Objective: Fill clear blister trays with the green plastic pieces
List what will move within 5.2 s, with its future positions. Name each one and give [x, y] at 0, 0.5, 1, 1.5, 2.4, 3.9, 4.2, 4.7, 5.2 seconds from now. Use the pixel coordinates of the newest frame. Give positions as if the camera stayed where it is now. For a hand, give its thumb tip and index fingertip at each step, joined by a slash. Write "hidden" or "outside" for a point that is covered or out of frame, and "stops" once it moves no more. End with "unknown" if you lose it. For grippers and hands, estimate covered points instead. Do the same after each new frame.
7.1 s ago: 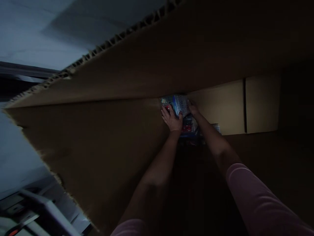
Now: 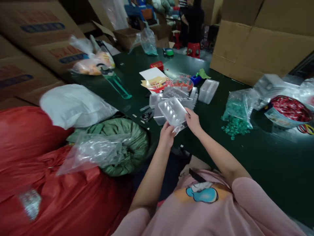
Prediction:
small stack of clear blister trays: [173, 112] [213, 149] [227, 152] [232, 152] [231, 154] [236, 155] [236, 156] [227, 158] [227, 157]
clear blister tray: hidden hidden hidden hidden [256, 154] [264, 153] [264, 153] [264, 153] [257, 153]
left hand: [174, 125]/[171, 121] [214, 145]/[210, 136] [232, 143]/[229, 133] [237, 142]/[237, 137] [237, 144]/[237, 139] [244, 134]/[244, 138] [240, 133]/[241, 136] [223, 140]/[231, 142] [224, 139]/[231, 142]
right hand: [186, 115]/[183, 109] [220, 155]/[214, 149] [236, 148]/[232, 148] [242, 149]/[240, 150] [259, 154]/[257, 151] [238, 156]/[240, 143] [238, 155]/[238, 144] [238, 157]/[233, 150] [259, 158]/[259, 154]

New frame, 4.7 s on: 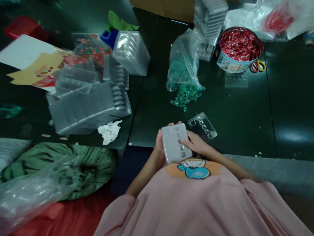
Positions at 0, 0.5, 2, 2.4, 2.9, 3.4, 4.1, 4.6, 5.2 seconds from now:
small stack of clear blister trays: [176, 142] [177, 140] [175, 129] [175, 129] [175, 129] [175, 129] [175, 129] [181, 131] [184, 137]
clear blister tray: [203, 127] [202, 125] [208, 127] [209, 131] [215, 130] [222, 124] [239, 121] [242, 112] [240, 110]
clear blister tray: hidden hidden hidden hidden hidden [201, 117] [216, 124] [219, 116] [221, 116]
left hand: [160, 129]/[173, 125] [163, 125]/[175, 124] [198, 121]/[205, 114] [200, 118]/[205, 115] [205, 116]/[209, 113] [198, 109]/[205, 108] [202, 115]/[201, 112] [189, 123]/[189, 114] [177, 123]/[177, 118]
right hand: [183, 139]/[181, 131] [209, 126]/[210, 120] [206, 108]/[203, 104] [205, 110]/[201, 112] [207, 108]/[204, 109] [217, 107]/[216, 108] [226, 106]/[224, 101] [221, 111]/[222, 104] [189, 122]/[187, 122]

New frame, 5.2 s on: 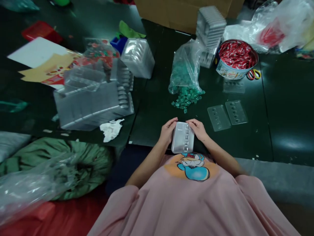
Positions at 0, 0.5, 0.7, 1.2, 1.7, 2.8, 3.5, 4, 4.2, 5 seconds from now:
small stack of clear blister trays: [183, 138] [182, 135] [180, 137] [183, 137] [180, 137] [169, 125] stops
clear blister tray: hidden hidden hidden hidden [192, 135] [191, 128] [197, 127] [205, 124] [214, 121] [218, 120]
clear blister tray: hidden hidden hidden hidden hidden hidden [186, 127] [191, 126] [196, 126] [202, 127]
left hand: [176, 123]/[177, 119] [179, 123]/[176, 115] [182, 126]/[182, 120] [185, 125]/[186, 119] [182, 127]/[181, 120] [193, 126]/[190, 113] [188, 120]/[186, 111] [191, 125]/[182, 116] [196, 125]/[190, 115] [159, 122]/[159, 118]
right hand: [189, 122]/[186, 123] [187, 125]/[187, 119] [181, 131]/[182, 126] [185, 130]/[188, 128] [194, 127]/[194, 123] [192, 123]/[192, 120] [202, 121]/[203, 118] [200, 126]/[195, 122] [206, 121]/[202, 117] [178, 122]/[176, 113]

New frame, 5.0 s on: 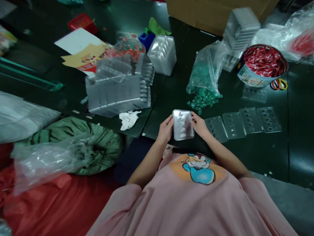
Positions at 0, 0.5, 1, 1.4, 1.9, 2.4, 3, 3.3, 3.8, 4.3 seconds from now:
small stack of clear blister trays: [183, 125] [188, 130] [186, 131] [181, 134] [163, 137] [163, 140] [158, 140] [158, 140] [157, 140] [146, 140]
clear blister tray: hidden hidden hidden [192, 131] [192, 133] [171, 129] stops
left hand: [175, 119]/[174, 115] [188, 121]/[188, 113] [190, 120]/[189, 114] [179, 121]/[179, 117] [160, 123]/[159, 120] [167, 127]/[167, 123] [165, 127]/[166, 123] [165, 127]/[166, 124] [163, 127]/[164, 124] [139, 125]/[139, 126]
right hand: [192, 122]/[190, 112] [191, 123]/[190, 122] [189, 127]/[189, 124] [199, 126]/[198, 121] [191, 132]/[187, 126] [164, 132]/[166, 130] [162, 133]/[164, 130] [162, 133]/[164, 130] [163, 132]/[167, 130] [174, 124]/[175, 119]

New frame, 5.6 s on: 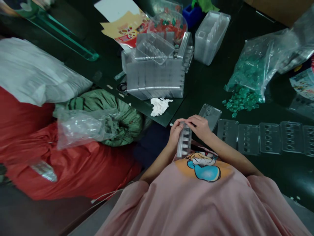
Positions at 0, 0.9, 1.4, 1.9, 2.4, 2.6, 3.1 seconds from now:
small stack of clear blister trays: [184, 141] [187, 139] [188, 137] [187, 134] [185, 138] [186, 139] [187, 142]
clear blister tray: hidden [194, 136] [195, 134] [195, 112] [194, 99] stops
left hand: [183, 125]/[185, 123] [187, 119]/[190, 115] [187, 117]/[190, 115] [182, 118]/[183, 116] [176, 123]/[175, 121] [178, 124]/[175, 122] [184, 125]/[184, 122]
right hand: [187, 122]/[185, 124] [188, 117]/[185, 118] [191, 115]/[189, 117] [200, 97]/[199, 97] [202, 82]/[199, 82] [191, 99]/[189, 99] [189, 121]/[188, 123]

